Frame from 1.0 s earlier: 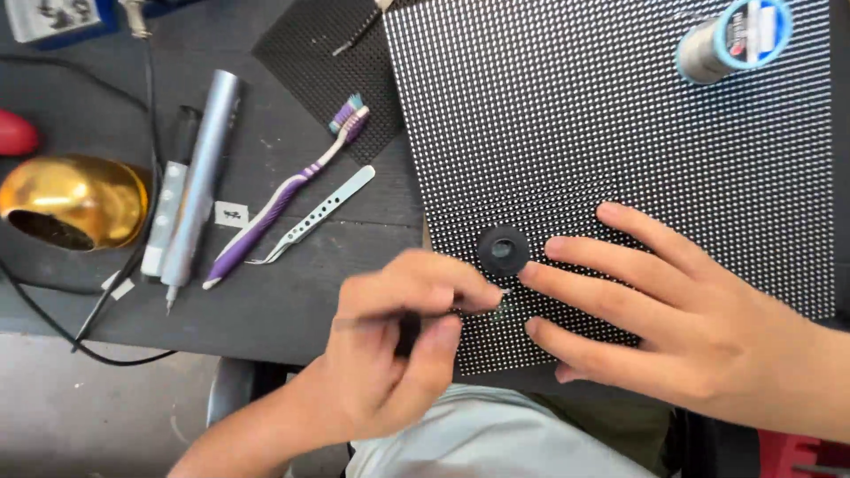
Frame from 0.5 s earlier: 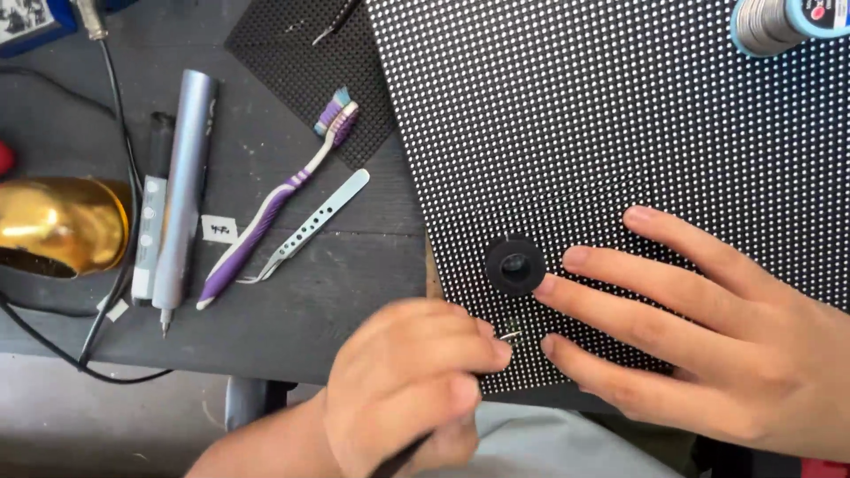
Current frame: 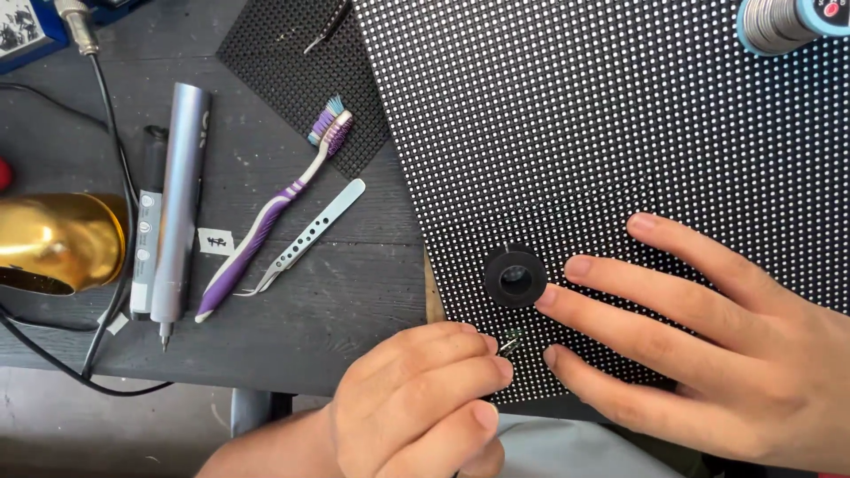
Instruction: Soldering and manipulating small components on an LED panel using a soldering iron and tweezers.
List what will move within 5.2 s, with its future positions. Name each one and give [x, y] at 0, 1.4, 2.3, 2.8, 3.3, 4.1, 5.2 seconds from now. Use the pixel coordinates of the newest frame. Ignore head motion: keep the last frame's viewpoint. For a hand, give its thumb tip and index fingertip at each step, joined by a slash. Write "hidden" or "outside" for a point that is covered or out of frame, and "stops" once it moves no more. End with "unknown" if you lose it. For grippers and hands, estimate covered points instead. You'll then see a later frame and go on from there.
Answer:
left hand: [485, 428]/[479, 412] [497, 420]/[490, 405] [499, 421]/[496, 409] [504, 426]/[498, 410] stops

